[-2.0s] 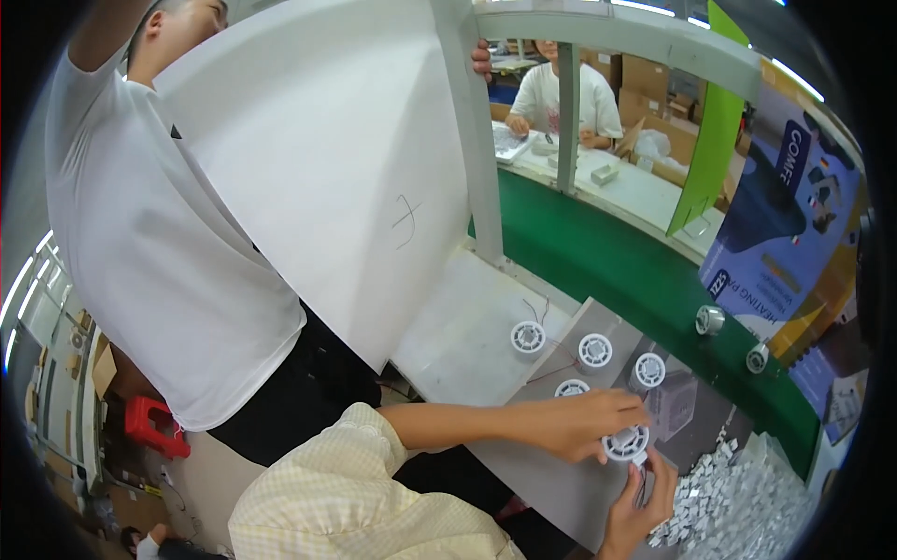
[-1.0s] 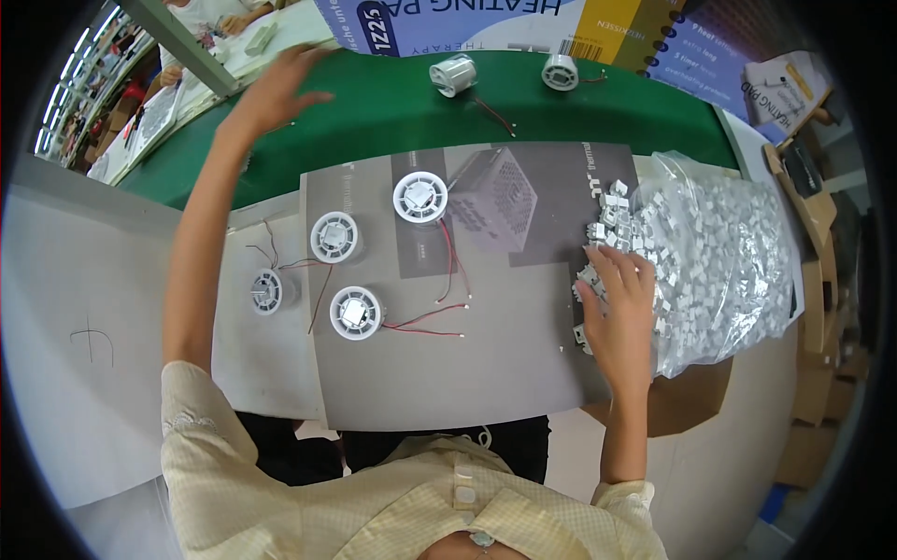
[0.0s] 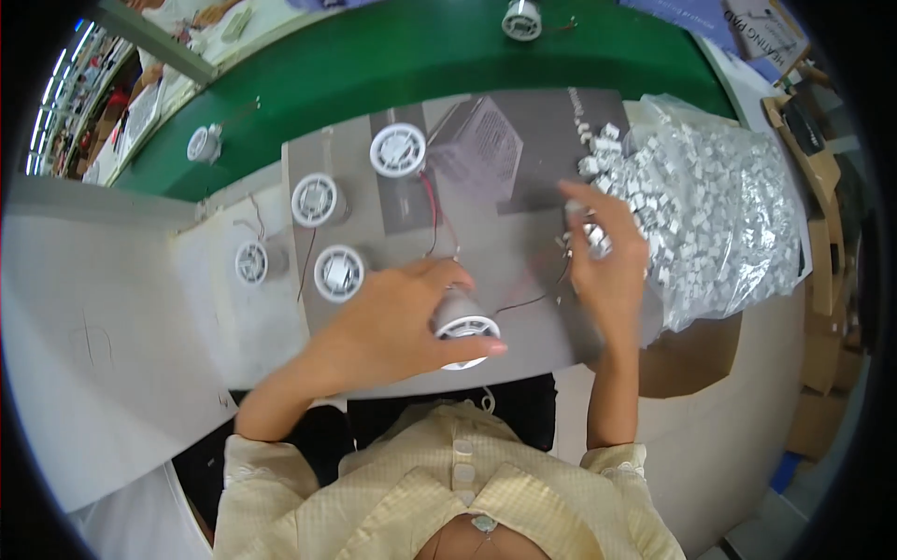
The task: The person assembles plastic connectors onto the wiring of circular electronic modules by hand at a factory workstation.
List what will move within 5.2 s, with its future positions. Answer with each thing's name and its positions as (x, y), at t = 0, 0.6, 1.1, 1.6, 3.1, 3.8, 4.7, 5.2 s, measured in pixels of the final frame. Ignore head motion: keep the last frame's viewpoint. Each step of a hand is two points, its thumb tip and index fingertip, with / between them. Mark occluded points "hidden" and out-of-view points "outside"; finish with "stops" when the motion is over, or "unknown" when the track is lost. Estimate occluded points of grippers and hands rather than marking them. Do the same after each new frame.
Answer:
white round module with wires: (465, 333) (440, 326) (451, 326) hidden (408, 303) stops
small white plastic connector: (596, 238) (546, 280) (503, 315) (586, 298) (574, 295) (559, 303) (544, 315) (520, 315)
left hand: (499, 347)/(456, 290) (465, 336)/(440, 288) (462, 317)/(460, 283) (490, 314)/(516, 275) (534, 311)/(532, 298) (529, 308)/(529, 297) (514, 322)/(506, 307) (496, 318)/(494, 312)
right hand: (582, 217)/(572, 186) (522, 340)/(502, 329) (497, 333)/(485, 319) (585, 307)/(591, 270) (574, 305)/(579, 269) (563, 307)/(553, 289) (539, 328)/(548, 296) (540, 327)/(525, 300)

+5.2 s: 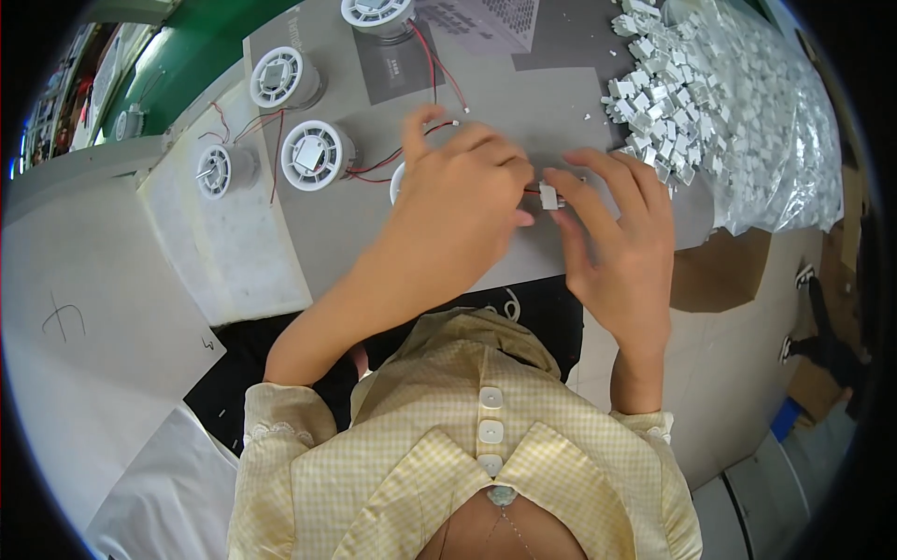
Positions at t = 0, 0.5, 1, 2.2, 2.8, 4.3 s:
white round module with wires: (401, 186) (437, 197) (429, 216) (280, 83) (203, 37) (140, 77)
white round module with wires: hidden hidden hidden outside outside (399, 184)
small white plastic connector: (551, 196) (497, 198) (474, 211) hidden hidden hidden
left hand: (519, 200)/(516, 193) (443, 254)/(457, 167) (422, 253)/(438, 174) (333, 138)/(275, 11) (209, 22)/(186, 5) (468, 198)/(487, 173)
right hand: (576, 212)/(557, 175) (517, 212)/(503, 179) (486, 227)/(482, 195) (616, 197)/(645, 124) (649, 179)/(653, 147) (689, 103)/(627, 63)

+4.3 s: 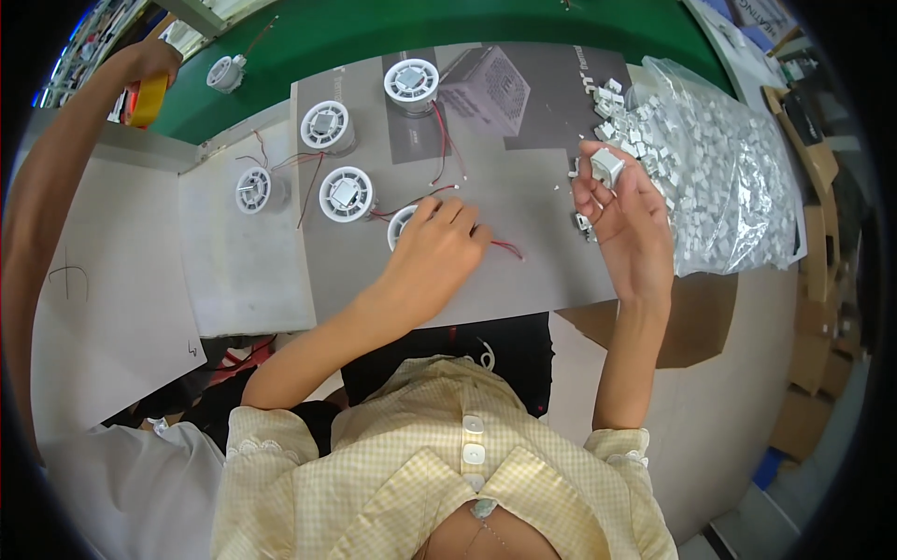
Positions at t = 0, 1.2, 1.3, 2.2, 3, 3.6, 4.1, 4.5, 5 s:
white round module with wires: (408, 228) hidden hidden (404, 229) (404, 229) (428, 238) (448, 244) (445, 250) (436, 245)
small white plastic connector: (607, 165) (560, 208) (561, 211) (548, 217) (540, 212) (512, 222) (478, 245) (484, 248) (470, 246)
left hand: (458, 248)/(475, 228) (531, 214)/(526, 218) (529, 213)/(524, 218) (521, 216)/(517, 211) (525, 207)/(513, 204) (468, 231)/(463, 226) (431, 278)/(449, 215) (436, 283)/(457, 219) (439, 279)/(446, 208)
right hand: (624, 168)/(583, 143) (561, 217)/(558, 185) (565, 220)/(560, 189) (551, 229)/(547, 197) (536, 226)/(541, 189) (519, 235)/(513, 202) (493, 259)/(483, 227) (484, 264)/(478, 233) (484, 260)/(471, 228)

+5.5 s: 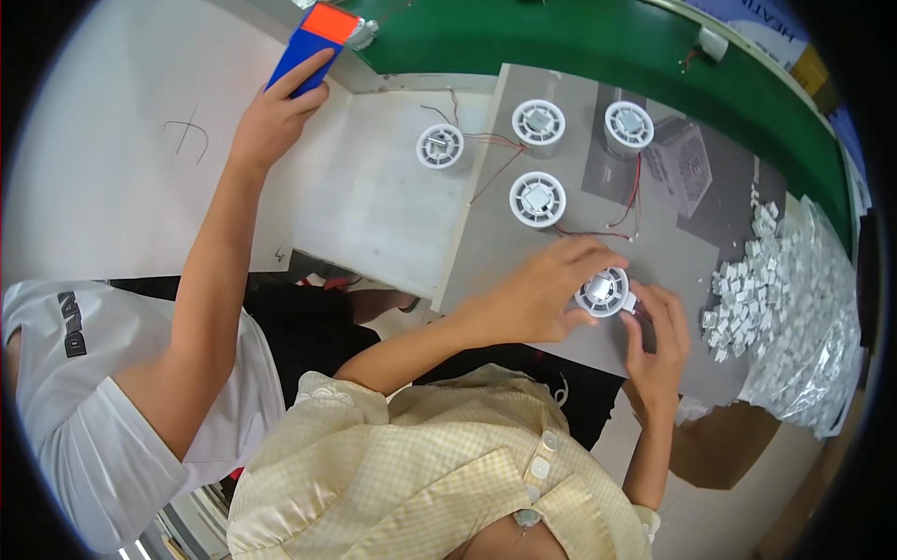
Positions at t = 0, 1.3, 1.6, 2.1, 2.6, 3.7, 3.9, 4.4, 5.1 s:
white round module with wires: (601, 290) (642, 276) (474, 24) (420, 28) (382, 34) stops
white round module with wires: hidden outside outside outside outside (619, 344) (592, 379) (589, 311) (593, 269)
small white plastic connector: (629, 301) (673, 288) hidden hidden hidden hidden hidden hidden hidden
left hand: (586, 316)/(623, 259) (623, 312)/(664, 244) (485, 48)/(465, 1) outside (519, 13)/outside (566, 331)/(605, 309) (565, 362)/(597, 372) (548, 325)/(595, 325) (590, 299)/(619, 292)
right hand: (628, 310)/(637, 283) (675, 309)/(687, 285) (737, 314)/(742, 305) (726, 321)/(734, 304) (733, 323)/(742, 305) (687, 318)/(667, 271) (619, 325)/(581, 304) (628, 314)/(625, 303) (727, 305)/(742, 295)

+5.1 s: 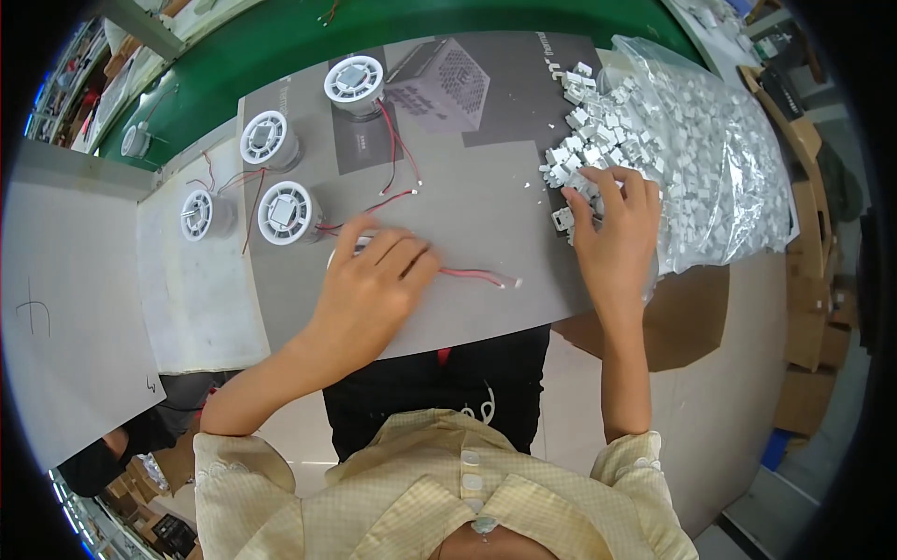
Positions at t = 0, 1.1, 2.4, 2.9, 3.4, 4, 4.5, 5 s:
white round module with wires: (357, 252) hidden hidden (356, 246) (356, 246) (356, 246) (391, 295) (387, 286)
small white plastic connector: hidden (533, 203) (525, 208) (519, 231) (529, 226) (487, 236) (444, 262) (447, 287)
left hand: (408, 279)/(434, 254) (476, 227)/(474, 220) (484, 221)/(485, 226) (489, 240)/(486, 235) (481, 232)/(485, 241) (464, 257)/(453, 233) (377, 321)/(416, 266) (392, 325)/(418, 254)
right hand: (581, 192)/(591, 171) (543, 208)/(532, 171) (515, 228)/(521, 182) (512, 248)/(513, 207) (513, 252)/(521, 200) (498, 251)/(483, 216) (465, 277)/(448, 247) (461, 296)/(443, 268)

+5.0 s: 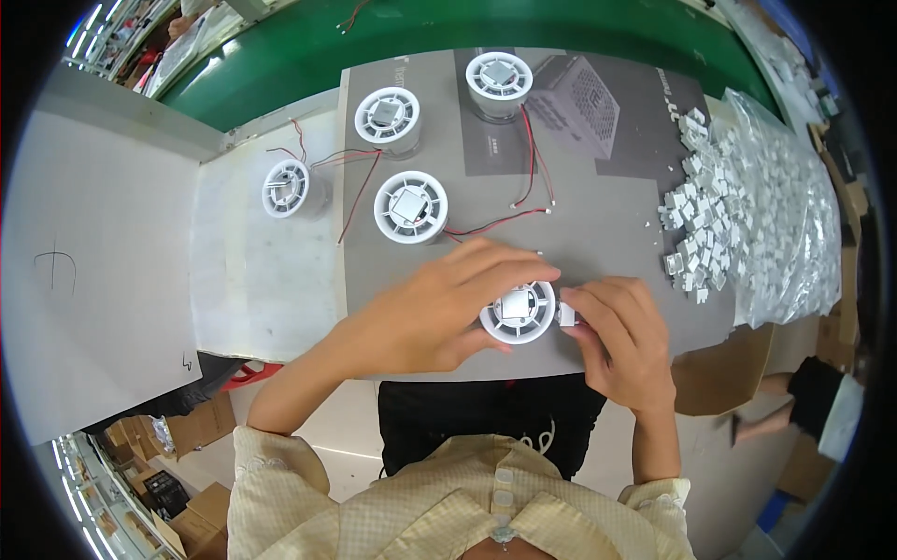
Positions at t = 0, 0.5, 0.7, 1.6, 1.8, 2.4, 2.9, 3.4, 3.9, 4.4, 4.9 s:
white round module with wires: (517, 307) (514, 309) (518, 316) (220, 70) (207, 78) stops
white round module with wires: hidden hidden hidden outside outside outside (464, 215) (432, 302) (424, 283) hidden hidden
small white plastic connector: hidden hidden hidden hidden hidden hidden hidden hidden hidden (710, 185) (609, 217)
left hand: (503, 345)/(553, 277) (499, 343)/(545, 279) (499, 333)/(547, 283) (257, 83)/(234, 58) (288, 45)/outside outside (513, 271)/(423, 119) (478, 316)/(410, 272) (489, 313)/(534, 279) (532, 271)/(570, 239) (556, 241)/(562, 231)
right hand: (574, 324)/(571, 295) (563, 319)/(564, 286) (563, 320)/(565, 292) (611, 270)/(620, 228) (609, 273)/(618, 231) (613, 277)/(619, 238) (540, 329)/(597, 220) (503, 336)/(514, 317) (549, 314)/(553, 302) (701, 186)/(709, 167) (622, 235)/(623, 205)

